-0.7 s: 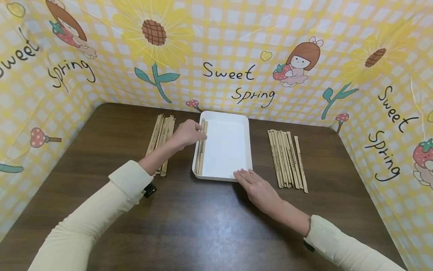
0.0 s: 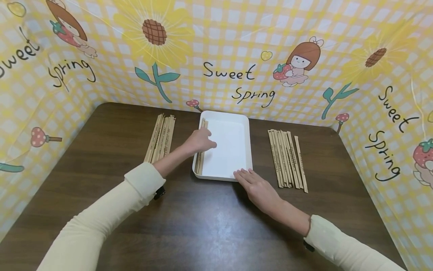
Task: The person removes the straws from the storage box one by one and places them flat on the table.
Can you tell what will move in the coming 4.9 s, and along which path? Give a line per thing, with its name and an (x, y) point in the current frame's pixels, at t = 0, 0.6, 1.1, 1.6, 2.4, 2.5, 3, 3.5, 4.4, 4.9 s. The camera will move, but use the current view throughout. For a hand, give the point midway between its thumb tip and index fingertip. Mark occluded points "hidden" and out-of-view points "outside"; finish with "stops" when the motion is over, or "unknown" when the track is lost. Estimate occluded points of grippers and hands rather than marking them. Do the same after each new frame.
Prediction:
paper-wrapped straw: (204, 148) (207, 148) (208, 148) (213, 149) (217, 150) (218, 150) (216, 148) (204, 137) (168, 139) (168, 145)
left hand: (205, 139) (206, 146) (207, 145) (203, 145) (206, 149) (207, 149) (206, 148) (194, 140) (158, 138) (155, 141)

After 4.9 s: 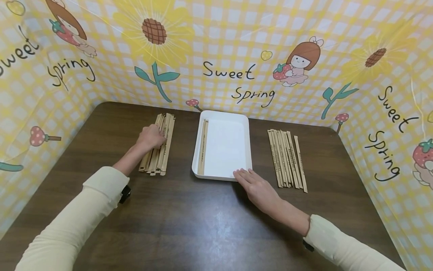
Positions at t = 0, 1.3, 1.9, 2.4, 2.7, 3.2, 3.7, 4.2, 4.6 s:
paper-wrapped straw: (204, 148) (204, 148) (205, 147) (209, 148) (211, 149) (214, 149) (216, 149) (208, 140) (190, 137)
left hand: (155, 140) (202, 139) (201, 144) (201, 144) (202, 145) (204, 147) (205, 150) (199, 140) (182, 137)

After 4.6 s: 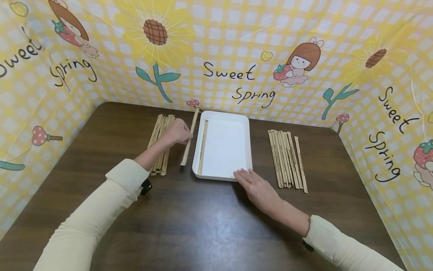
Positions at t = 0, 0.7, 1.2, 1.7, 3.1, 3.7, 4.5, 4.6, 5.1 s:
paper-wrapped straw: (190, 137) (169, 139) (169, 145) hidden hidden hidden hidden hidden hidden
paper-wrapped straw: (203, 148) (203, 148) (203, 148) (203, 148) (206, 148) (212, 149) stops
left hand: (183, 137) (158, 138) (156, 139) (187, 134) (204, 148) stops

